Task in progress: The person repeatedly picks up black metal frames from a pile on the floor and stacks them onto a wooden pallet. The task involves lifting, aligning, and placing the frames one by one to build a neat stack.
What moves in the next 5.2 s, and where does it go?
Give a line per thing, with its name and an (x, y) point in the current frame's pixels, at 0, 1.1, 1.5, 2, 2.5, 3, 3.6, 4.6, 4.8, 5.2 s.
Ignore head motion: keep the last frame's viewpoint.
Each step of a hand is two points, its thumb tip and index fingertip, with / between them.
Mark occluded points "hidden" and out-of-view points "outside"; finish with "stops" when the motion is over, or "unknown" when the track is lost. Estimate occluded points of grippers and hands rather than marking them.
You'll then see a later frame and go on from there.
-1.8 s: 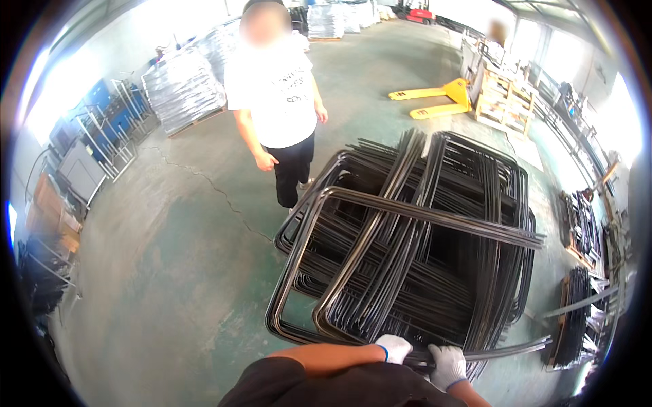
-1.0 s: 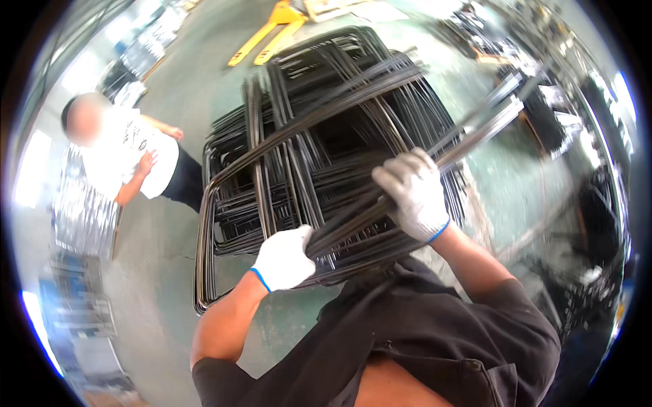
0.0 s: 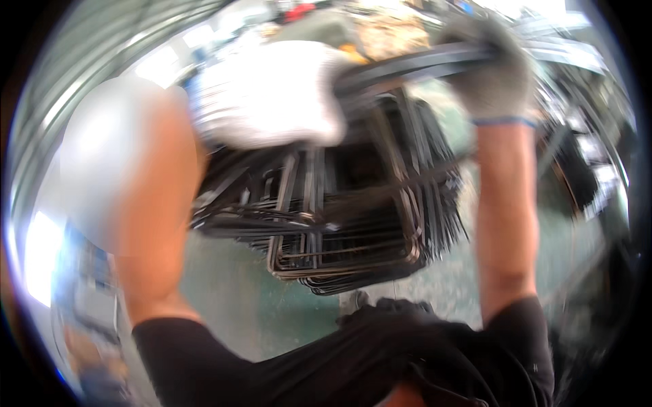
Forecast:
bundle of black U-shaped metal frames: (357, 102) (447, 113) (479, 157) (538, 162) (594, 180) hidden hidden hidden hidden hidden
bundle of black U-shaped metal frames: (287, 206) (287, 206) (287, 206) (287, 206) (287, 206) (287, 206) (287, 206) (287, 206) (350, 289) (338, 309)
left hand: (326, 128)/(337, 89) (423, 270)/(439, 211) (400, 318)/(426, 287) (444, 298)/(474, 273) (567, 283)/(584, 264) (620, 248)/(625, 235) unknown

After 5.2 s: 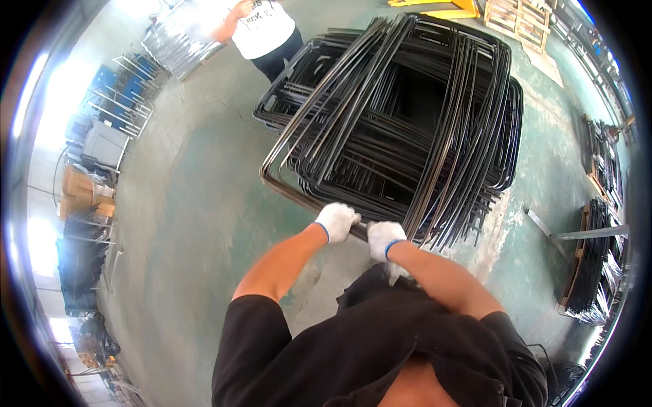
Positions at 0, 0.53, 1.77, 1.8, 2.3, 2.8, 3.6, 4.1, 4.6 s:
bundle of black U-shaped metal frames: (341, 222) (346, 243) (401, 211) (399, 196) (413, 211) (591, 319) hidden outside hidden
left hand: (345, 228)/(350, 223) (333, 246)/(340, 240) (329, 274)/(336, 264) (330, 272)/(337, 262) (347, 288)/(353, 276) (421, 380)/(433, 369) (551, 378)/(562, 375) (539, 402)/(543, 400) (526, 250)/(526, 240)
right hand: (376, 242)/(376, 237) (432, 191)/(456, 181) (417, 131)/(427, 145) (413, 125)/(424, 139) (435, 103)/(452, 122) unknown

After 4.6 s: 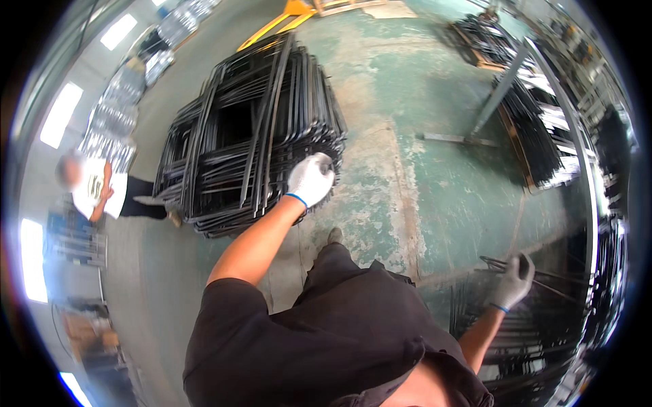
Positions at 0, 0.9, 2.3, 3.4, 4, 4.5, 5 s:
bundle of black U-shaped metal frames: hidden (267, 73) outside (579, 132) (608, 261) hidden hidden
bundle of black U-shaped metal frames: hidden hidden hidden hidden hidden (313, 75) (304, 84)
left hand: (331, 169)/(329, 162) (277, 140)/(270, 137) (168, 24)/(172, 2) (547, 34)/(556, 27) (440, 109)/(442, 110) (388, 116)/(389, 114) (302, 101)/(285, 106)
right hand: (519, 259)/(523, 256) (292, 117)/(302, 109) unknown

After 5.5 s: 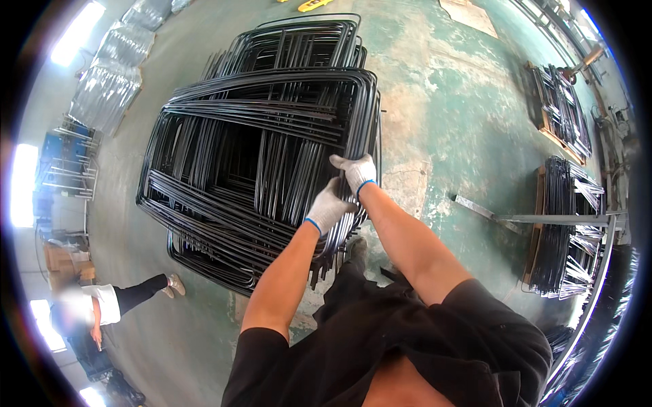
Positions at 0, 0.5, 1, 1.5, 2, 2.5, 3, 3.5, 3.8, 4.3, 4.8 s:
bundle of black U-shaped metal frames: (359, 142) (398, 164) (541, 178) hidden hidden (567, 345) hidden hidden hidden hidden hidden
bundle of black U-shaped metal frames: (214, 219) (214, 219) (214, 219) (214, 219) (214, 219) (214, 219) (214, 219) (214, 219) (214, 227) (220, 211) (233, 226)
left hand: (356, 206)/(348, 180) (382, 250)/(380, 235) (516, 283)/(512, 217) unknown
right hand: (341, 159)/(360, 159) (393, 156)/(390, 157) (528, 14)/(528, 50) unknown

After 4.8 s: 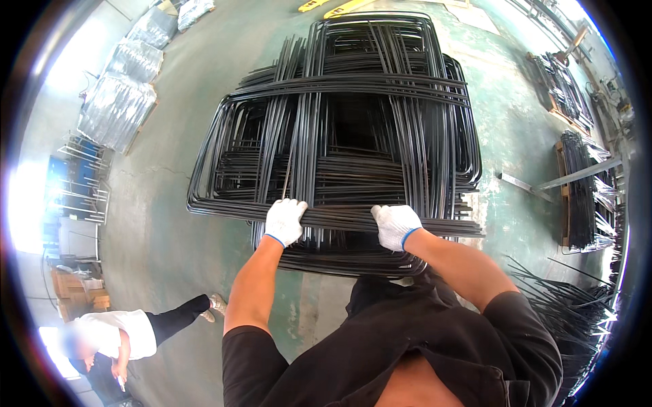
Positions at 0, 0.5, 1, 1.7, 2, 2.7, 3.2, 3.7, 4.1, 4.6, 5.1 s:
bundle of black U-shaped metal frames: (331, 218) (311, 215) (342, 183) (369, 102) (571, 115) hidden (612, 249) (573, 322) (569, 351) hidden hidden
bundle of black U-shaped metal frames: (442, 117) (442, 117) hidden hidden hidden hidden hidden hidden hidden hidden (452, 82)
left hand: (299, 220)/(303, 208) (275, 214)/(280, 205) (294, 212)/(298, 204) (581, 200)/(568, 146) unknown
right hand: (385, 225)/(383, 217) (358, 220)/(357, 214) (443, 176)/(429, 162) (492, 395)/(499, 372) unknown

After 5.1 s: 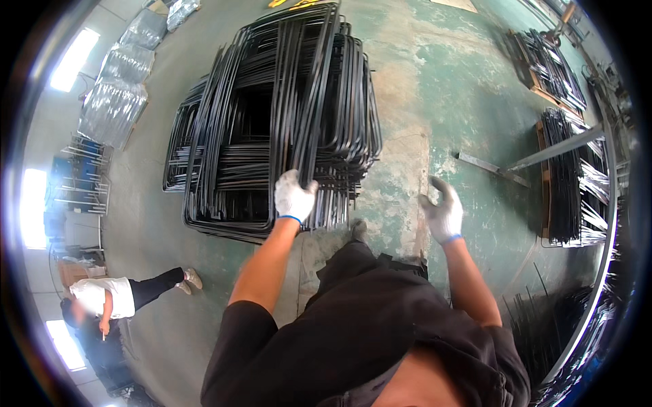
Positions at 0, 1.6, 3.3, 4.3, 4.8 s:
bundle of black U-shaped metal frames: (314, 107) (243, 67) hidden hidden hidden
bundle of black U-shaped metal frames: (282, 112) (282, 112) (282, 112) (282, 112) (275, 132)
left hand: (314, 182)/(294, 171) (233, 144)/(222, 138) (481, 139)/(490, 129) (431, 178)/(432, 170) (278, 193)/(270, 192)
right hand: (423, 197)/(434, 177) (242, 22)/(251, 26) unknown

